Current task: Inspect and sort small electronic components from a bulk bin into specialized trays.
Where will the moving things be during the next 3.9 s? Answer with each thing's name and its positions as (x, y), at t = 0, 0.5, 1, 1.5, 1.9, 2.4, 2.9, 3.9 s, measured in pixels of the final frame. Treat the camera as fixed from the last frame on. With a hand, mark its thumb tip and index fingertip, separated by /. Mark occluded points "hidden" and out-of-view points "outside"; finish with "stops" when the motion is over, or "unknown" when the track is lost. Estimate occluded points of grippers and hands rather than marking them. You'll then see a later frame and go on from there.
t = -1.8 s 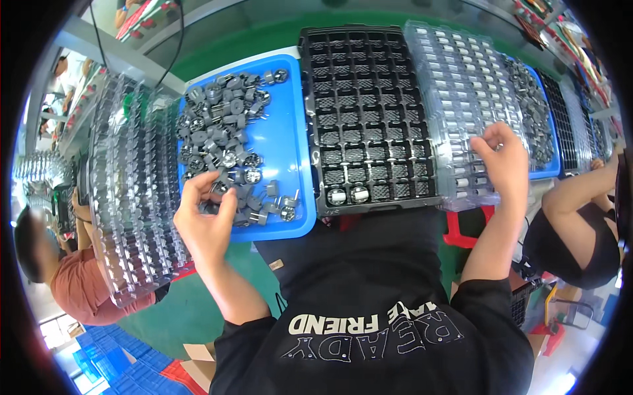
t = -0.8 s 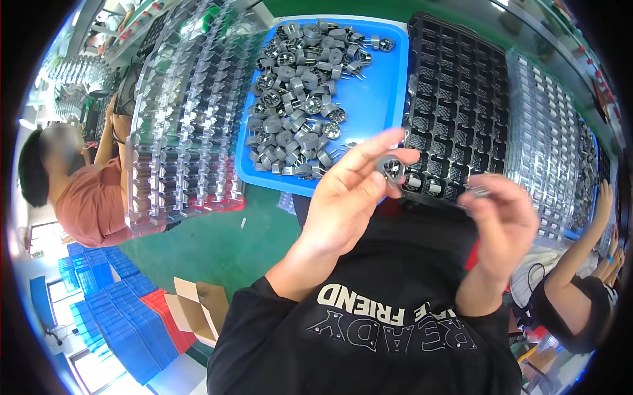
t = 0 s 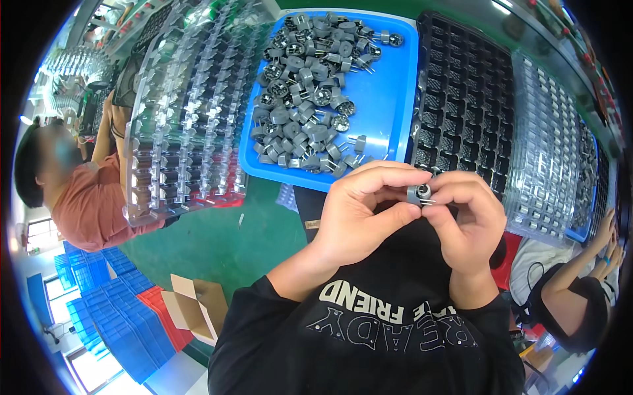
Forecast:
gray round cap with pins: (418, 195) (462, 188) stops
gray round cap with pins: hidden hidden (345, 164) (328, 146) (407, 158) (434, 187) (426, 192) (477, 192)
small silver motor: hidden hidden hidden hidden (551, 188) (446, 187) hidden hidden
left hand: (413, 212)/(423, 169) (368, 180)/(370, 154) (351, 177)/(345, 160) (326, 149)/(327, 133) (398, 164)/(408, 141) (429, 196)/(433, 163) (425, 203)/(429, 172) (355, 170)/(358, 165)
right hand: (423, 205)/(436, 198) (470, 196)/(472, 189) (527, 188)/(533, 174) (537, 191)/(542, 189) (550, 194)/(551, 186) (440, 202)/(455, 180) (432, 206)/(445, 186) (523, 212)/(533, 200)

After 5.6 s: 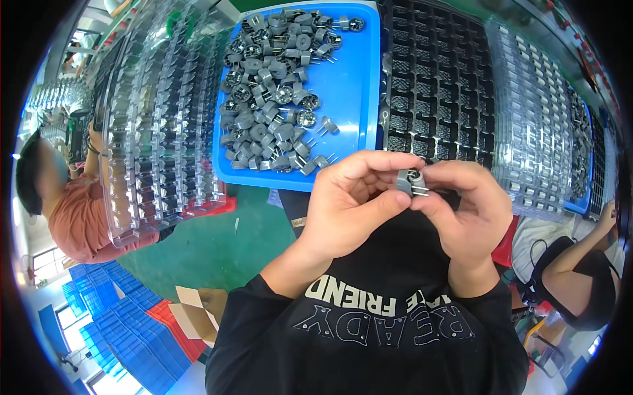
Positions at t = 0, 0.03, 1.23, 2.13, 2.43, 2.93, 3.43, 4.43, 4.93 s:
gray round cap with pins: (409, 181) (411, 180) (485, 178) stops
gray round cap with pins: hidden hidden hidden (295, 92) (377, 130) (395, 160) (412, 176) (486, 156) (484, 157)
small silver motor: hidden hidden hidden (535, 197) (498, 191) (427, 179) (420, 176) hidden hidden
left hand: (404, 197)/(409, 157) (406, 196)/(410, 157) (300, 121)/(306, 112) (301, 102)/(304, 76) (374, 138)/(382, 105) (370, 164)/(379, 107) (395, 194)/(397, 129) (325, 137)/(328, 118) (308, 126)/(307, 113)
right hand: (409, 195)/(424, 177) (412, 194)/(427, 178) (478, 202)/(494, 184) (535, 202)/(535, 193) (506, 187)/(505, 170) (417, 192)/(438, 160) (403, 203)/(431, 168) (497, 168)/(494, 159) (522, 204)/(535, 199)

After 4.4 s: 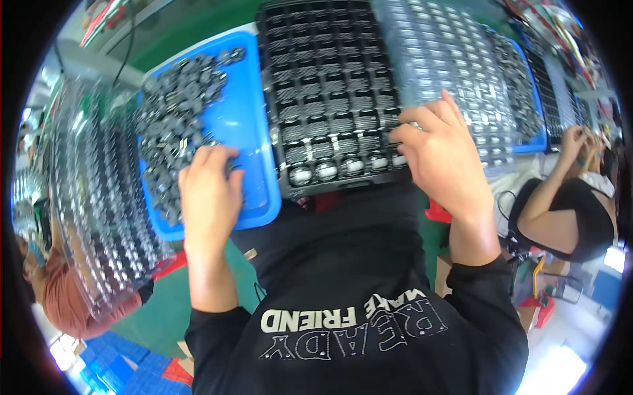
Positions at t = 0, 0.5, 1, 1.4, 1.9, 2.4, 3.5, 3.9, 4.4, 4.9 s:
gray round cap with pins: hidden (211, 163) (245, 174) (276, 196) (277, 213) (276, 220) (287, 150) (294, 153) stops
gray round cap with pins: hidden hidden hidden hidden hidden hidden hidden (201, 147) (212, 163) (294, 153)
small silver motor: hidden hidden (479, 159) (341, 198) (295, 204) hidden hidden hidden hidden hidden
small silver motor: hidden hidden hidden hidden hidden hidden hidden hidden (431, 157) (407, 154)
left hand: (236, 173)/(232, 155) (211, 172)/(207, 160) (243, 183)/(248, 142) (263, 193)/(289, 159) (259, 204)/(300, 190) (257, 219)/(295, 198) (221, 155)/(211, 136) (210, 152)/(199, 136) (216, 165)/(216, 152) (253, 155)/(279, 126)
right hand: (418, 143)/(411, 135) (464, 167)/(477, 158) (479, 168)/(478, 157) (341, 205)/(337, 189) (297, 229)/(299, 202) (296, 232)/(295, 209) (307, 151)/(306, 148) (441, 161)/(455, 144) (440, 163)/(440, 156) (416, 156)/(414, 140)

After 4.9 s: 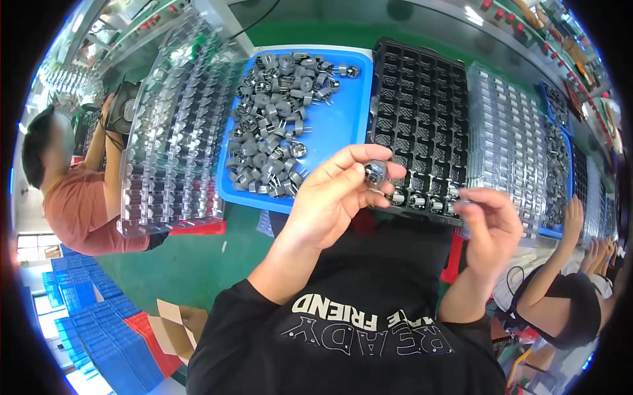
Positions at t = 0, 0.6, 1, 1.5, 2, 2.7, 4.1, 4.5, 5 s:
gray round cap with pins: (374, 173) (377, 211) (377, 216) (449, 166) (444, 173) (438, 169) stops
gray round cap with pins: hidden hidden hidden hidden hidden (289, 141) (377, 189) (382, 204) (374, 214)
small silver motor: (462, 203) (386, 208) hidden hidden hidden hidden hidden hidden hidden
small silver motor: hidden hidden hidden hidden hidden (514, 201) (442, 197) (392, 203) (378, 213)
left hand: (360, 160)/(381, 147) (350, 207)/(384, 203) (361, 209)/(379, 207) (328, 174)/(327, 145) (295, 155)/(300, 140) (299, 146)/(294, 128) (368, 197)/(383, 168) (374, 216)/(385, 178) (371, 233)/(375, 198)
right hand: (468, 207)/(471, 194) (382, 224)/(391, 204) (379, 225)/(386, 204) (449, 177)/(454, 174) (456, 184)/(456, 173) (510, 205)/(519, 203) (443, 203)/(452, 184) (380, 225)/(395, 200) (375, 226)/(387, 211)

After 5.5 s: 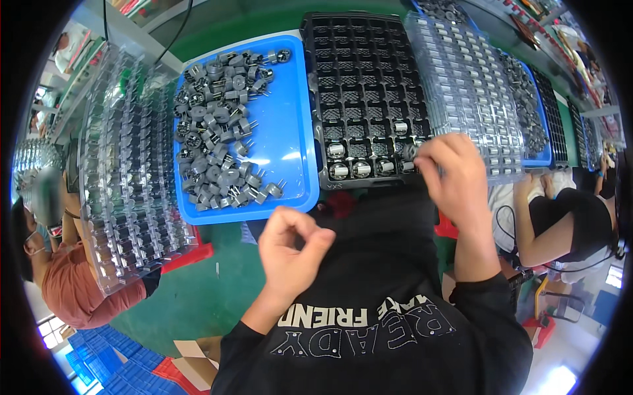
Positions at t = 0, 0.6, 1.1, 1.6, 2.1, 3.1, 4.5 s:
small blue tray: (442, 11) (442, 11) (428, 14) (416, 4) outside (264, 81) outside
left hand: (330, 233)/(312, 226) (268, 216)/(271, 208) (244, 202)/(241, 197) (251, 174)/(249, 169) (253, 173)/(245, 158) (310, 162)/(255, 114) (298, 182)/(287, 156)
right hand: (420, 163)/(423, 162) (428, 101)/(424, 88) (463, 32)/(464, 36) (457, 26)/(445, 15) outside outside/(282, 3) outside

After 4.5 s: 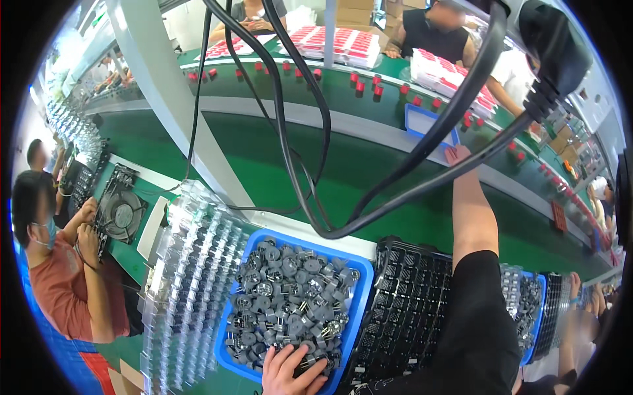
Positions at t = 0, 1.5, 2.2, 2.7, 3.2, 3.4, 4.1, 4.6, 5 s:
gray round cap with pins: hidden (332, 391) (350, 383) outside outside outside outside outside outside
small blue tray: (431, 126) hidden hidden (441, 311) hidden hidden hidden hidden hidden
left hand: (322, 375)/(323, 361) (318, 393)/(329, 381) (345, 386)/(355, 377) outside/(344, 386) outside outside outside outside outside/(347, 393)
right hand: (457, 144)/(454, 145) (485, 362)/(490, 359) unknown

